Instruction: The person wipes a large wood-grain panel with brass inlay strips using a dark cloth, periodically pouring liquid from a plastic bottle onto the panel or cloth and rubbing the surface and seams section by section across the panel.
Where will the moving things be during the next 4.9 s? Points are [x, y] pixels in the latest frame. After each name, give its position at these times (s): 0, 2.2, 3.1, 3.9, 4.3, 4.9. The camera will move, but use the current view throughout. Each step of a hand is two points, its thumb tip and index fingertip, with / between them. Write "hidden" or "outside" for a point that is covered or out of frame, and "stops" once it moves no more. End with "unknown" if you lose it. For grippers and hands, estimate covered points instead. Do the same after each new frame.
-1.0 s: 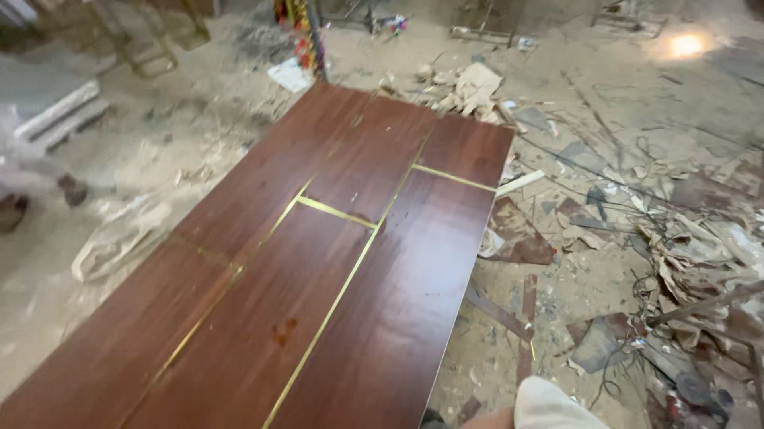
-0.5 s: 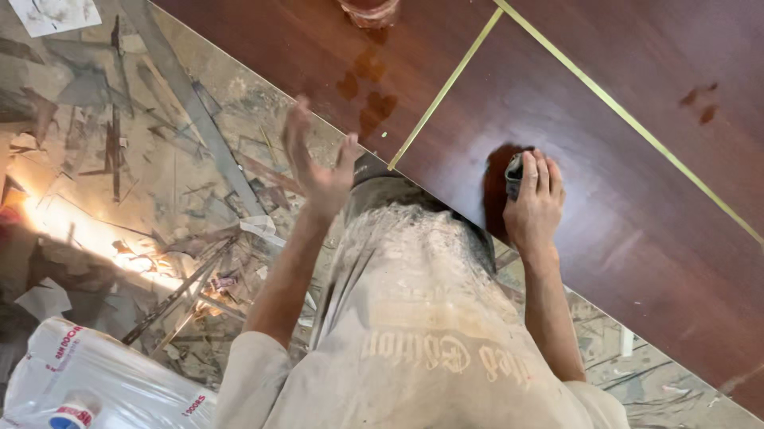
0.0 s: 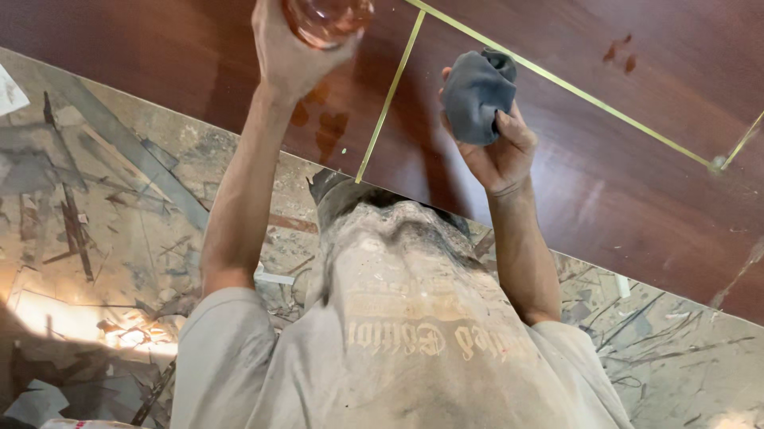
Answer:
dark grey cloth: [477, 95] [394, 168] [394, 192] [393, 185] [402, 174] [419, 147]
left hand: [363, 44]/outside [320, 167]/[279, 168] [380, 189]/[367, 179] [381, 186]/[366, 175] [382, 178]/[367, 170] [379, 182]/[351, 183]
right hand: [504, 113]/[483, 59] [405, 184]/[395, 177] [409, 192]/[395, 188] [408, 181]/[391, 174] [413, 179]/[391, 174] [430, 151]/[395, 155]

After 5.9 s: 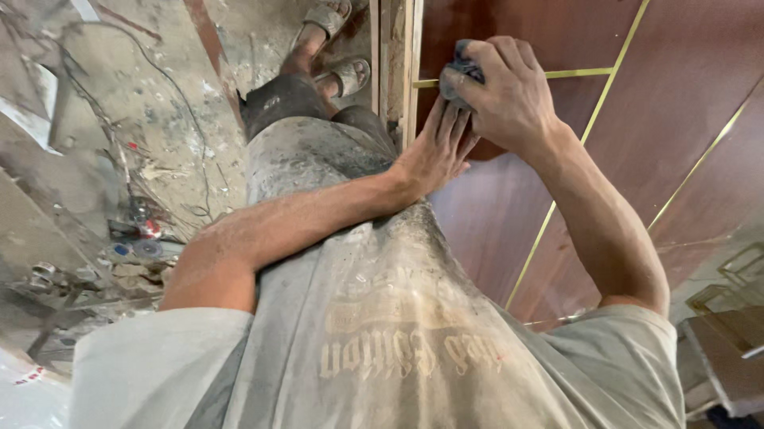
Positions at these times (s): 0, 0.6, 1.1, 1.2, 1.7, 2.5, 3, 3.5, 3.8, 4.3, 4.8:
dark grey cloth: [461, 76] [445, 84] [449, 84] [471, 80] [525, 80] [513, 70] [493, 99] [544, 124] [535, 144] [541, 122] [487, 285]
left hand: [465, 169]/[474, 126] [484, 166]/[493, 129] [485, 166]/[505, 128] [484, 165]/[493, 121] [411, 93]/[410, 60] outside [409, 107]/[438, 79] [378, 117]/[402, 112] [381, 118]/[408, 104] outside outside
right hand: [458, 92]/[444, 77] [455, 97]/[437, 78] [474, 100]/[461, 76] [454, 96]/[449, 81] [524, 86]/[526, 52] [483, 87]/[488, 62] [492, 112]/[504, 92] [523, 138]/[543, 124] [525, 165]/[556, 149] [512, 151]/[542, 142] [474, 291]/[495, 290]

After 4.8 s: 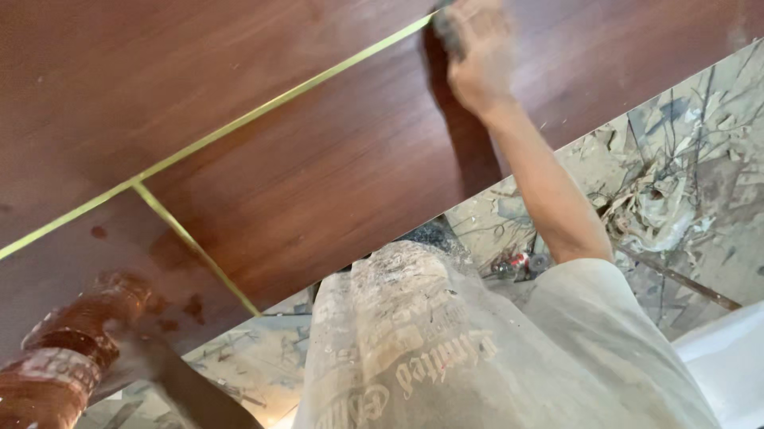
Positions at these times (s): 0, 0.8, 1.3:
dark grey cloth: [449, 31] outside outside
plastic bottle of amber liquid: [69, 355] [509, 22] [455, 32]
left hand: [108, 323]/[49, 338] [473, 80]/[457, 9] [422, 81]/[419, 4]
right hand: [465, 45]/[453, 16] outside outside

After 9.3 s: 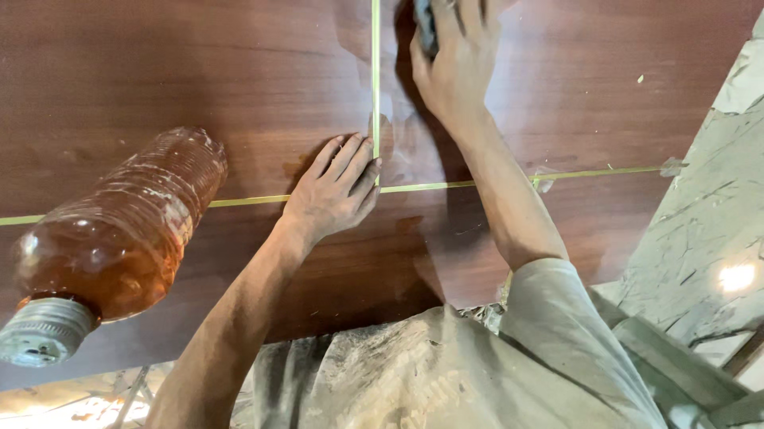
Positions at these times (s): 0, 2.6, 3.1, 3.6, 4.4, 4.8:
dark grey cloth: [426, 24] outside outside outside outside outside
left hand: [374, 184]/[375, 161] [394, 193]/[390, 172] [393, 183]/[390, 156] [381, 170]/[380, 147] [374, 195]/[373, 163] [372, 192]/[373, 165]
right hand: [440, 15]/outside [393, 15]/[413, 5] unknown

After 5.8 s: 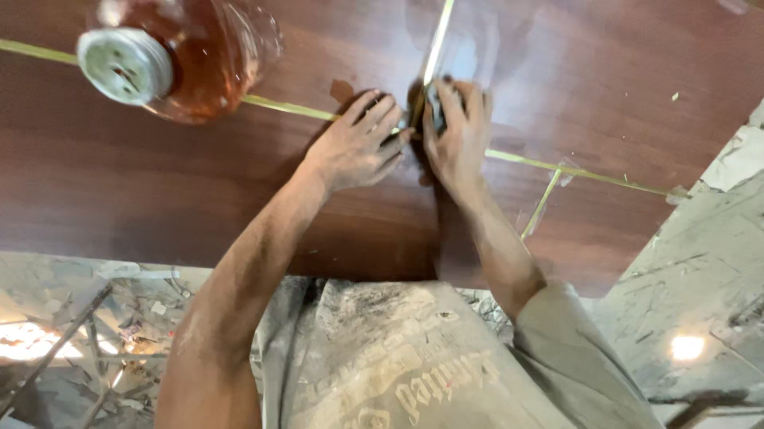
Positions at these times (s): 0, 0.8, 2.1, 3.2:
dark grey cloth: [434, 105] hidden [414, 126] [415, 84]
plastic bottle of amber liquid: [185, 54] [185, 54] [290, 154] [248, 69]
left hand: [402, 154]/[406, 130] [402, 151]/[407, 124] [272, 124]/[293, 60] [286, 66]/outside
right hand: [438, 84]/[445, 59] [439, 41]/[447, 41] [431, 112]/[422, 94] [413, 101]/[414, 78]

